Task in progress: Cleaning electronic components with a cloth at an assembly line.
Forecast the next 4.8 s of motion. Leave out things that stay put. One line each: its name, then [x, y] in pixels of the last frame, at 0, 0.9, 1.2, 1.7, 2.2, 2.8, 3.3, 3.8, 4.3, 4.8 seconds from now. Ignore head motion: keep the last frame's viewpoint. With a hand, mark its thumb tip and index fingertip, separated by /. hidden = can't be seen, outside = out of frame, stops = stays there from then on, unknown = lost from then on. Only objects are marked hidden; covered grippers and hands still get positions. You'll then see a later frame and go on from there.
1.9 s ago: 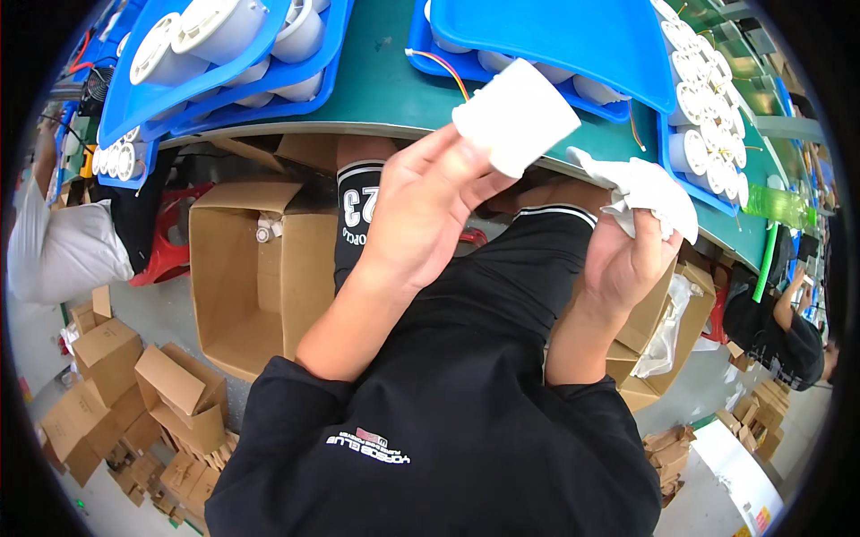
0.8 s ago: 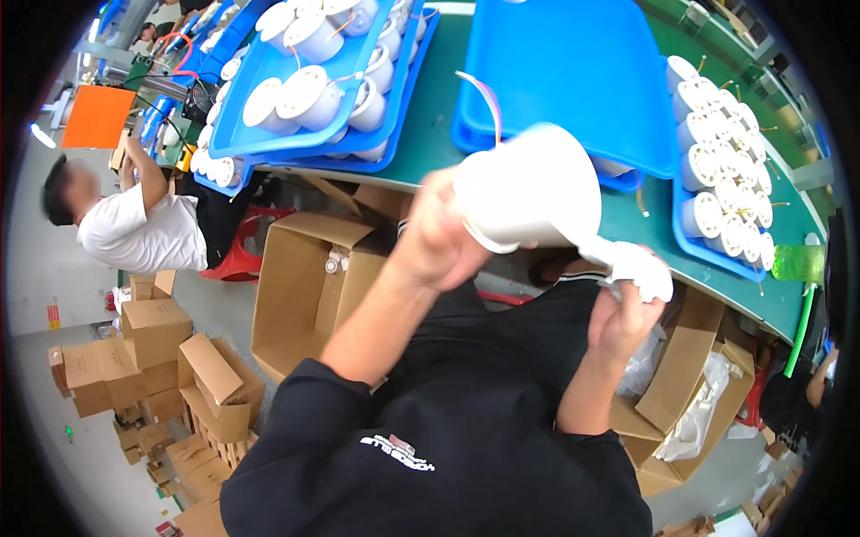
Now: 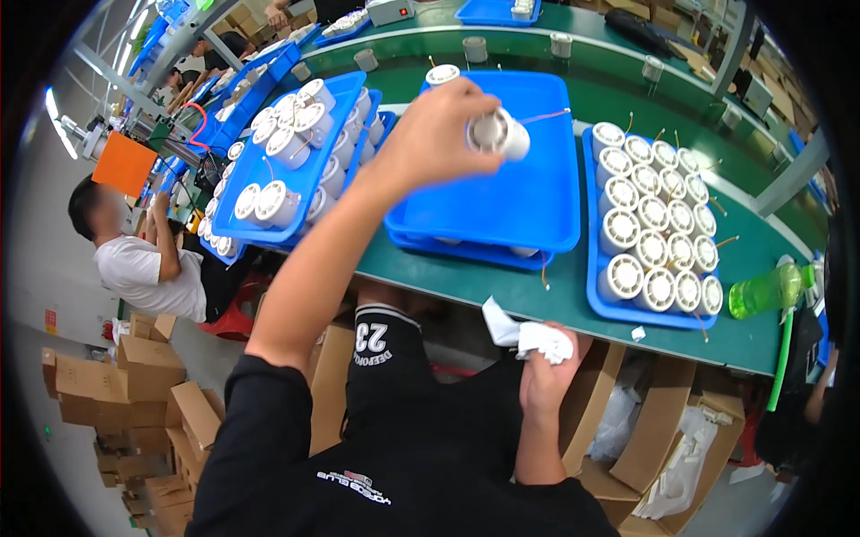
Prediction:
white cleaning cloth: [535, 337] [479, 357] [468, 365] [454, 374] [436, 365] [399, 349] [481, 361] [458, 344] [446, 319] [478, 297]
white cylindrical component with wire: [500, 134] [475, 84] stops
white cylindrical component with wire: [286, 146] [286, 146] [286, 146] [296, 147] [215, 125] [414, 357] [426, 340] [449, 311] stops
left hand: [492, 157]/[496, 112] [285, 160]/[295, 124] [274, 212]/[293, 167] [299, 144]/[301, 120] [217, 136]/[212, 100] [397, 370]/[399, 328] [406, 359]/[402, 312] [441, 347]/[425, 294] [436, 336]/[427, 288] [432, 330]/[428, 287]
right hand: [531, 349]/[550, 330] [476, 364]/[486, 343] [468, 370]/[470, 354] [455, 379]/[460, 363] [454, 373]/[456, 356] [408, 385]/[390, 363] [479, 352]/[460, 330] [460, 349]/[457, 341] [460, 317]/[449, 302] [498, 296]/[496, 277]

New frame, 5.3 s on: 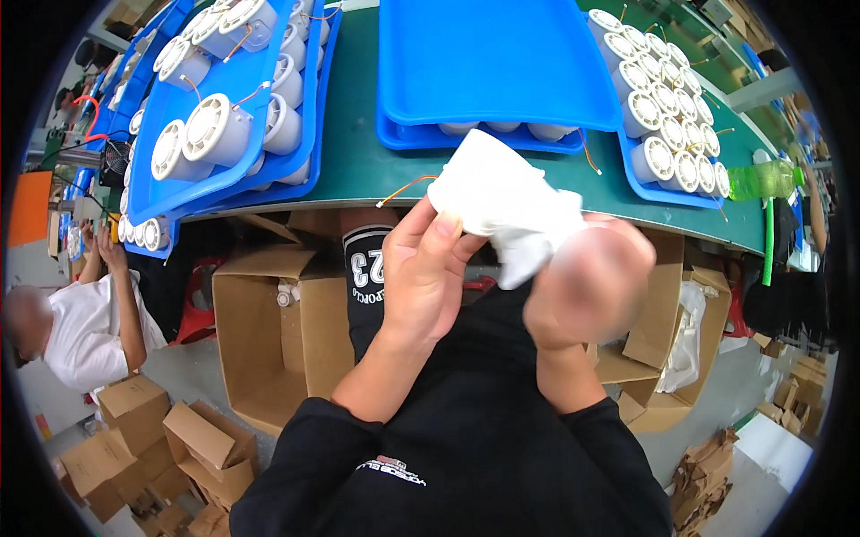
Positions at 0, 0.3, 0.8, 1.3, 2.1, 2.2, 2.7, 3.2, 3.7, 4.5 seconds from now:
white cleaning cloth: [535, 228] [524, 228] [592, 172] [616, 200] [581, 206] [604, 211] [627, 288] [531, 277] [504, 271] [538, 294]
white cylindrical component with wire: [481, 181] [489, 198] [492, 198] [481, 183] [540, 255] [552, 250] [524, 286] [509, 317] [508, 335] outside
left hand: [443, 212]/[464, 179] [434, 219]/[474, 190] [424, 200]/[502, 200] [416, 192]/[499, 194] [485, 247]/[519, 212] [521, 293]/[520, 231] [493, 330]/[499, 327] [470, 341]/[477, 355] [469, 355]/[479, 372] outside
right hand: [562, 238]/[576, 225] [520, 222]/[537, 221] [605, 162]/[586, 123] [633, 192]/[626, 162] [571, 193]/[589, 177] [597, 200]/[615, 185] [634, 276]/[654, 261] [540, 261]/[542, 247] [499, 259]/[495, 253] [543, 294]/[538, 288]

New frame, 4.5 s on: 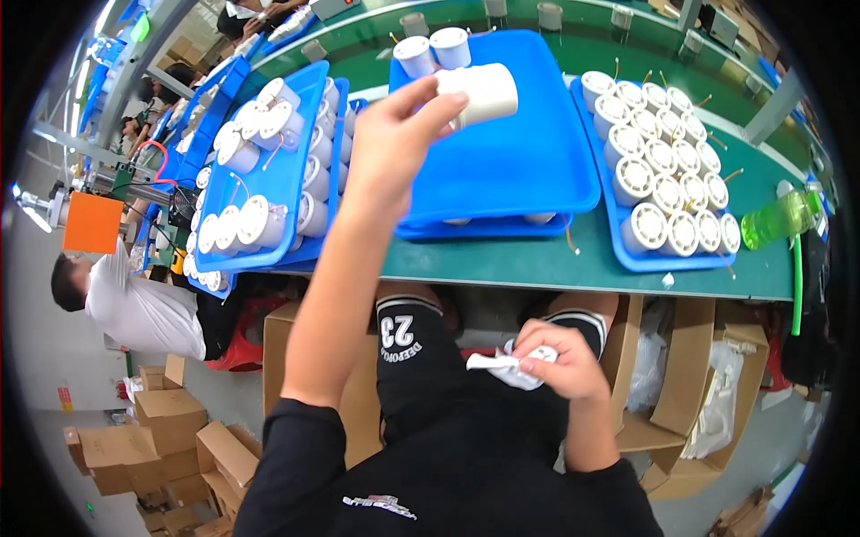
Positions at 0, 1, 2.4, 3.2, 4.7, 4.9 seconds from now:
white cleaning cloth: [515, 365] [483, 368] [514, 308] [509, 342] [521, 278] [552, 262]
white cylindrical component with wire: [477, 94] [459, 45] [459, 45] hidden hidden hidden
white cylindrical component with wire: [236, 152] [236, 152] [368, 269] [476, 300] [481, 311] [473, 294]
left hand: [457, 97]/[454, 83] [233, 123]/[228, 101] [310, 299]/[314, 230] [470, 348]/[437, 293] [472, 346]/[453, 294] [459, 333]/[442, 281]
right hand: [520, 365]/[516, 360] [495, 364]/[496, 358] [513, 365]/[533, 353] [491, 374]/[512, 321] [516, 286]/[529, 286] [551, 288]/[559, 281]

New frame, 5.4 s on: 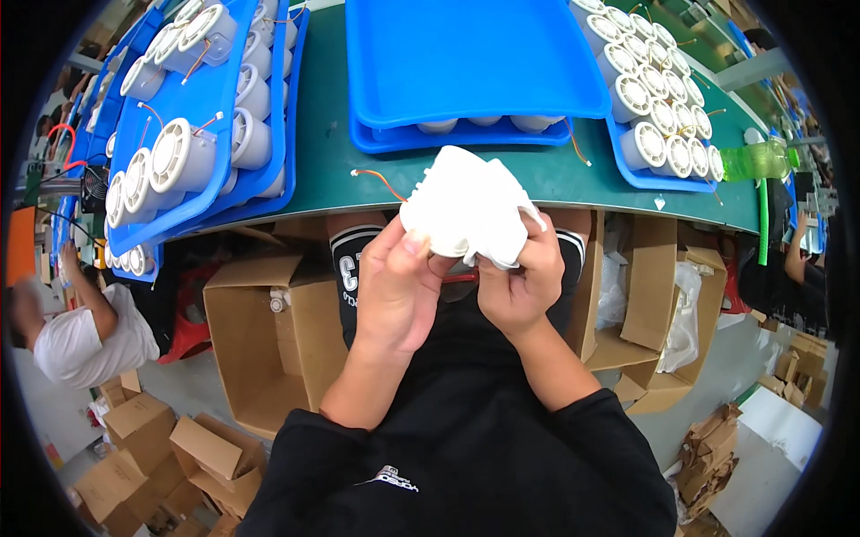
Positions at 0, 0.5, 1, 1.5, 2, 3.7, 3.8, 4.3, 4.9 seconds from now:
white cleaning cloth: [494, 215] [484, 149] [600, 138] [611, 175] [616, 197] [511, 259] [488, 267] [463, 277] [514, 208]
white cylindrical component with wire: [446, 201] [466, 206] [458, 182] [513, 231] [518, 255] outside stops
white cylindrical component with wire: [141, 81] [141, 81] [141, 81] [141, 81] [141, 81] [141, 81] [141, 81] [138, 81] [243, 99]
left hand: [413, 230]/[439, 192] [398, 207]/[451, 190] [391, 194]/[461, 189] [481, 264]/[493, 260] [493, 300]/[503, 302] [125, 25]/[129, 10] [123, 90]/[131, 56] [135, 89]/[131, 62] [473, 244]/[534, 144]
right hand: [472, 245]/[500, 232] [531, 168]/[526, 163] [650, 169]/[637, 123] [654, 202]/[652, 177] [656, 224]/[654, 201] [540, 262]/[540, 252] [522, 272]/[520, 259] [498, 286]/[499, 270] [523, 283]/[546, 284]

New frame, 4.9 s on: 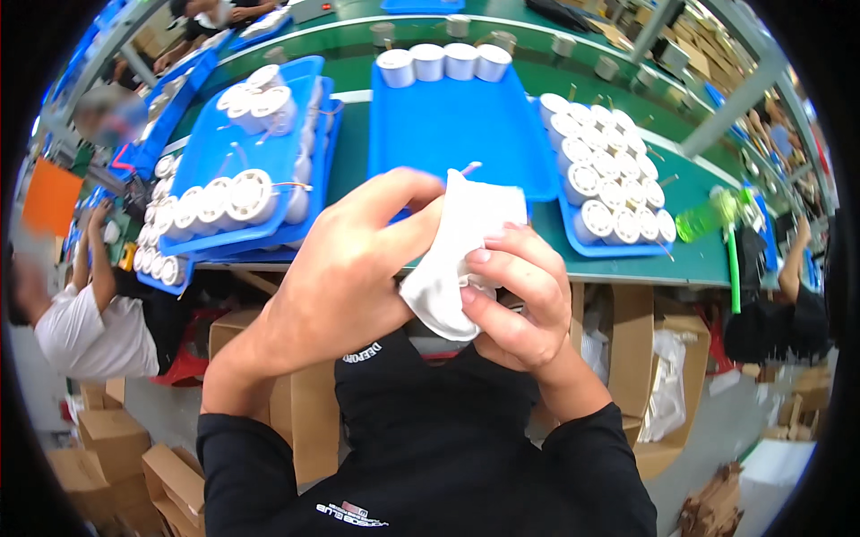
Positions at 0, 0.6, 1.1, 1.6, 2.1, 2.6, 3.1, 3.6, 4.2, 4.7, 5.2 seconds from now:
white cleaning cloth: [460, 252] [488, 340] [467, 296] [485, 289] [458, 327] [516, 266] [532, 285] [484, 300] [555, 282] [596, 283] [583, 256]
white cylindrical component with wire: [300, 167] [487, 281] [462, 301] [470, 325] [464, 289] [455, 297] [459, 291] [462, 285] [519, 259] [572, 241] [575, 203]
left hand: [434, 271]/[460, 212] [482, 314]/[472, 254] [465, 322]/[462, 276] [466, 352]/[457, 290] [459, 310]/[441, 263] [456, 327]/[434, 270] [458, 320]/[433, 264] [461, 315]/[436, 263] [516, 291]/[497, 231] [553, 273]/[556, 189] [547, 234]/[556, 143]
right hand: [469, 304]/[474, 292] [507, 326]/[503, 303] [472, 323]/[478, 308] [507, 285]/[483, 265] [459, 328]/[469, 311] [521, 270]/[526, 262] [550, 291]/[547, 278] [474, 314]/[483, 298] [559, 283]/[565, 273] [583, 278]/[596, 262] [580, 254]/[603, 236]

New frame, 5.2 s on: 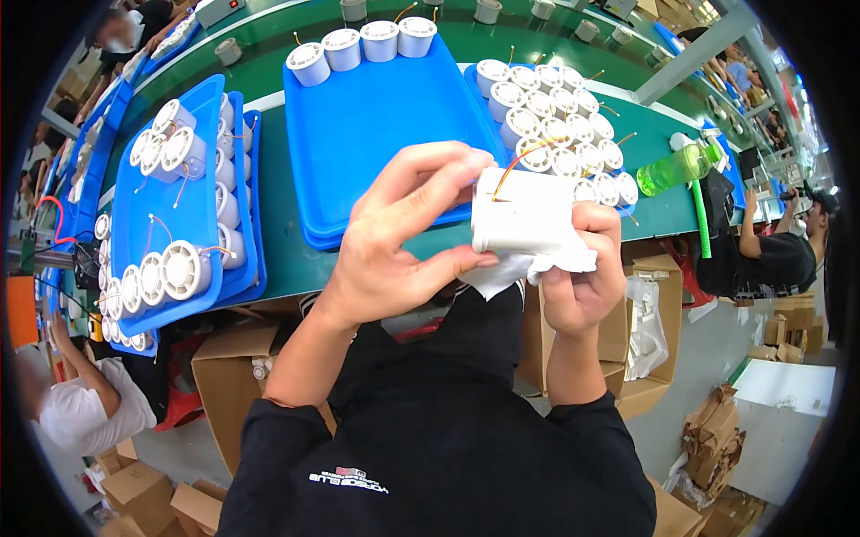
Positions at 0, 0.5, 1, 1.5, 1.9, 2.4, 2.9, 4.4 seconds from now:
white cleaning cloth: [537, 266] [552, 270] [560, 255] [567, 291] [507, 239] [558, 216] [479, 281] [418, 275]
white cylindrical component with wire: [523, 212] [508, 228] [507, 247] [513, 251] [476, 267] [435, 146] [313, 90] [320, 60]
white cylindrical component with wire: [144, 146] [144, 146] [144, 146] [144, 146] [144, 146] [144, 146] [144, 146] [397, 288]
left hand: [494, 257]/[493, 158] [472, 267]/[468, 182] [462, 272]/[484, 288] [468, 281]/[493, 296] [453, 290]/[474, 297] [419, 170]/[435, 136] [314, 76]/[301, 67] [390, 313]/[418, 231]
right hand: [534, 261]/[558, 243] [517, 258]/[545, 251] [521, 269]/[544, 256] [521, 298]/[561, 286] [510, 249]/[527, 228] [557, 219]/[564, 203] [486, 284]/[485, 271] [430, 306]/[429, 287]

